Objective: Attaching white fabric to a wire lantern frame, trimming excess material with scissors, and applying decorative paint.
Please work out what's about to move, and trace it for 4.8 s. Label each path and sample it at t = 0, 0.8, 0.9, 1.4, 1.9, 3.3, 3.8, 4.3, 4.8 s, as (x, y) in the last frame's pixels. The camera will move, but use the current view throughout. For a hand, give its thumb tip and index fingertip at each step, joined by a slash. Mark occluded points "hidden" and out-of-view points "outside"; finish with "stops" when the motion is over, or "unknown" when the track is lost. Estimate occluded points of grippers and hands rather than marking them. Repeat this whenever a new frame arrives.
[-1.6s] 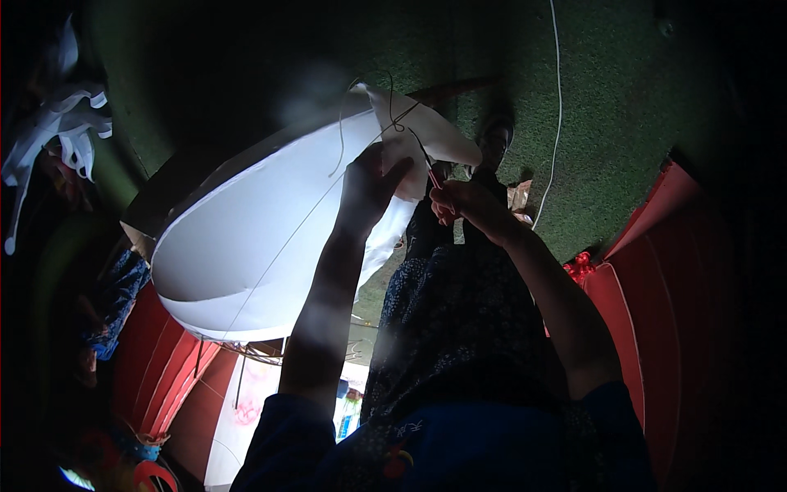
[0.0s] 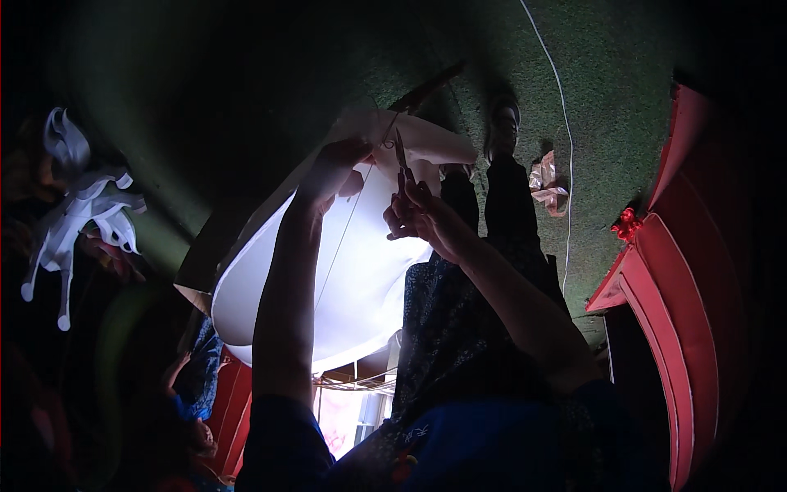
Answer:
red-handled scissors: (403, 169) (410, 172) (408, 170) (380, 174) (373, 166) (368, 175) (373, 179) (371, 174) (378, 181)
large white fabric sheet: (344, 252) (335, 254) (335, 254) (330, 257) (333, 260) (326, 253) stops
left hand: (372, 141)/(374, 157) (371, 146)/(376, 157) (370, 144)/(377, 154) (365, 144)/(367, 154) (371, 136)/(373, 135) (379, 140)/(362, 151) (379, 135)/(382, 136) (375, 120)/(374, 135) (377, 127)/(378, 136)
right hand: (414, 181)/(406, 215) (408, 194)/(427, 202) (404, 192)/(423, 203) (372, 192)/(358, 210) (371, 180)/(353, 205) (351, 186)/(335, 203) (370, 183)/(336, 198) (370, 181)/(338, 198) (374, 193)/(349, 209)

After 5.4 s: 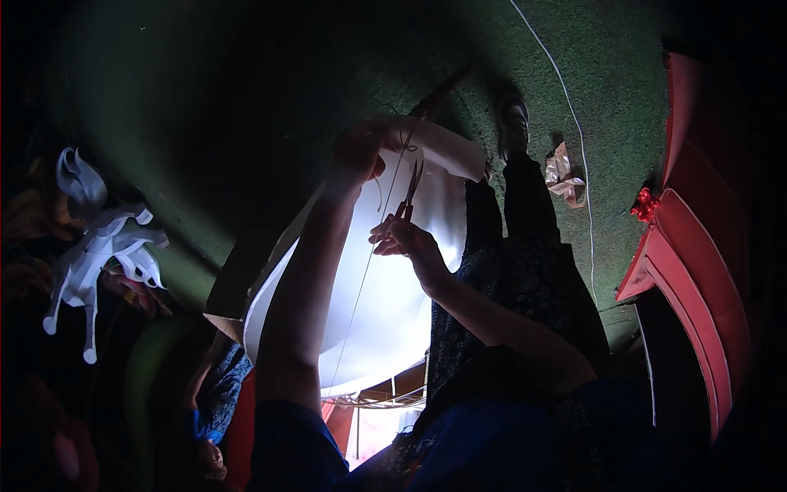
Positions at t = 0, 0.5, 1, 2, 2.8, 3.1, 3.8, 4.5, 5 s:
red-handled scissors: (407, 202) (412, 209) (400, 200) (396, 184) (394, 179) (393, 176) (391, 171) stops
left hand: (387, 129)/(390, 133) (395, 140)/(389, 142) (398, 140)/(397, 137) (398, 132)/(402, 135) (400, 139)/(402, 138) stops
right hand: (395, 222)/(377, 235) (397, 230)/(376, 239) (391, 223)/(369, 233) (391, 197)/(371, 218) (388, 188)/(369, 213) (389, 185)/(367, 209) (396, 180)/(356, 202) (395, 178)/(362, 207) (400, 176)/(365, 209)

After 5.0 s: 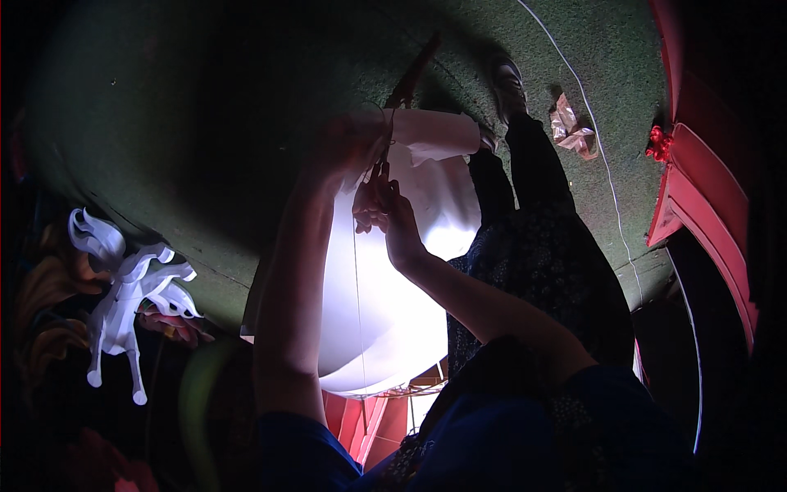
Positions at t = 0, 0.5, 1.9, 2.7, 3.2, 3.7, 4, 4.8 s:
red-handled scissors: (381, 166) (380, 164) (384, 157) (383, 156) (383, 154) (383, 152) (402, 169) (436, 131)
left hand: (383, 132)/(383, 129) (384, 131)/(382, 127) (383, 128)/(386, 134) (382, 133)/(385, 130) (382, 132)/(385, 134) (376, 128)/(379, 127) (371, 97)/(376, 99) (379, 110)/(370, 98)
right hand: (387, 173)/(361, 214) (388, 174)/(361, 214) (389, 167)/(365, 205) (384, 167)/(364, 205) (387, 165)/(371, 204) (381, 164)/(375, 203) (386, 188)/(380, 211) (410, 149)/(402, 147)

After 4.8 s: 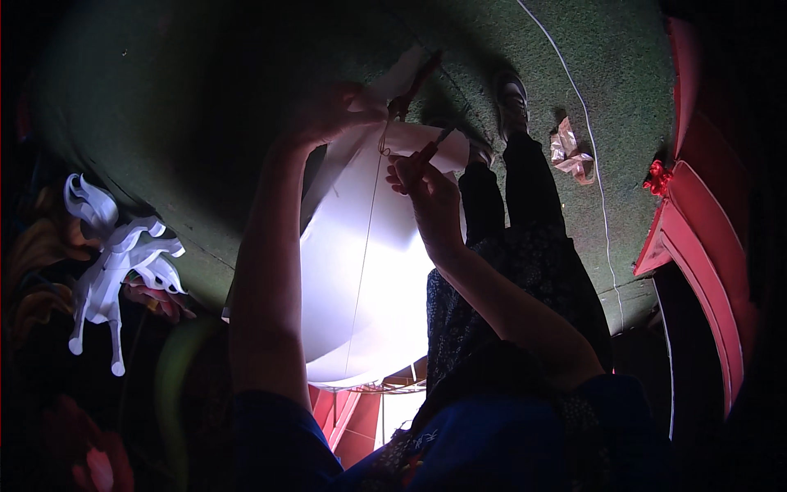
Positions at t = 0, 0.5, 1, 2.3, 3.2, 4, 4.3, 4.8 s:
red-handled scissors: (428, 150) (390, 143) (419, 145) (438, 142) (462, 72) (418, 95) (371, 101) (392, 97)
large white fabric sheet: (365, 261) (368, 260) (368, 257) (360, 252) (345, 283) (341, 278) (348, 263) (360, 240)
left hand: (377, 120)/(370, 107) (390, 112)/(386, 97) (390, 109)/(375, 84) (394, 120)/(388, 107) (467, 202)/(442, 185) (416, 126)/(409, 135) stops
right hand: (400, 166)/(393, 161) (371, 168)/(372, 167) (401, 167)/(395, 170) (421, 164)/(412, 167) (460, 114)/(463, 103) (426, 107)/(475, 93) (371, 108)/(416, 87) (385, 98)/(429, 74)

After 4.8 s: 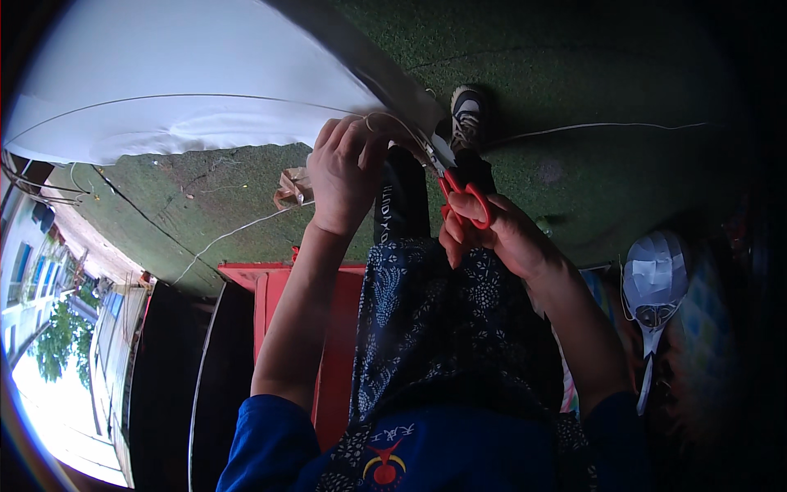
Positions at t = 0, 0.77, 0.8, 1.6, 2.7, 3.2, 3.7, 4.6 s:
red-handled scissors: (449, 183) (443, 195) (444, 194) (438, 193) (430, 199) (436, 205) (440, 205) (419, 100)
large white fabric sheet: (197, 80) (220, 81) (222, 80) (233, 79) (233, 77) (231, 93) (242, 100) (245, 135)
left hand: (380, 139)/(373, 131) (375, 139)/(377, 135) (374, 139)/(376, 135) (381, 144)/(380, 134) (377, 151)/(375, 142) (378, 158)/(379, 149) (383, 165)/(384, 152) (411, 195)/(411, 188)
right hand: (457, 193)/(466, 239) (446, 214)/(461, 251) (446, 214)/(461, 251) (448, 206)/(457, 249) (427, 220)/(450, 257) (431, 230)/(454, 252) (436, 229)/(446, 248) (416, 128)/(414, 123)

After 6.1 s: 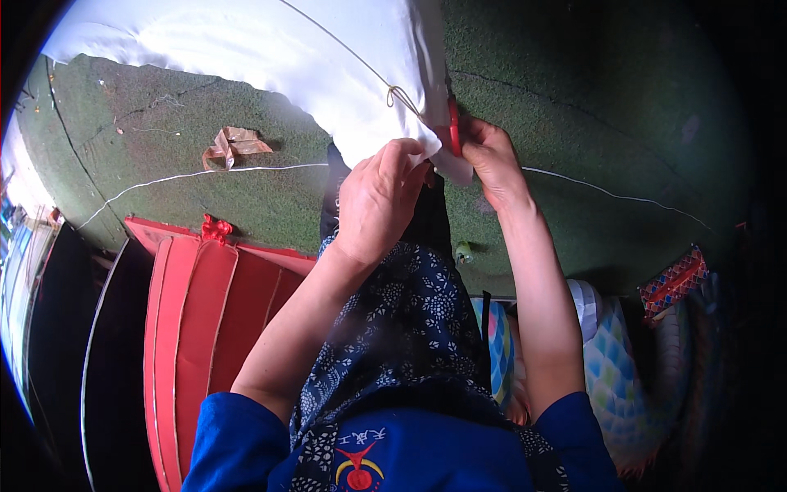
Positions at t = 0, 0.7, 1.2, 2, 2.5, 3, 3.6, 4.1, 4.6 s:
red-handled scissors: (453, 113) (481, 129) (496, 76) (473, 83) (524, 115) (458, 79) (496, 105) (437, 74) hidden
large white fabric sheet: (289, 52) (261, 32) (253, 12) (241, 20) (241, 20) (295, 57) (313, 73) (289, 74) (296, 82)
small white fabric scrap: (455, 167) (447, 151) (475, 107) (452, 121) hidden hidden hidden hidden (443, 149)
left hand: (422, 169)/(416, 149) (411, 142)/(421, 117) (434, 157)/(439, 145) (433, 194)/(461, 169) (315, 143)/(309, 132) (396, 176)/(417, 145) (431, 172)/(443, 133) (430, 156)/(434, 137) (434, 160)/(444, 155)
right hand: (448, 135)/(439, 124) (466, 148)/(460, 137) (487, 88)/(469, 92) (466, 110)/(461, 108) (507, 131)/(506, 119) (432, 116)/(429, 73) (466, 115)/(464, 104) (433, 94)/(439, 86) (448, 77)/(406, 48)

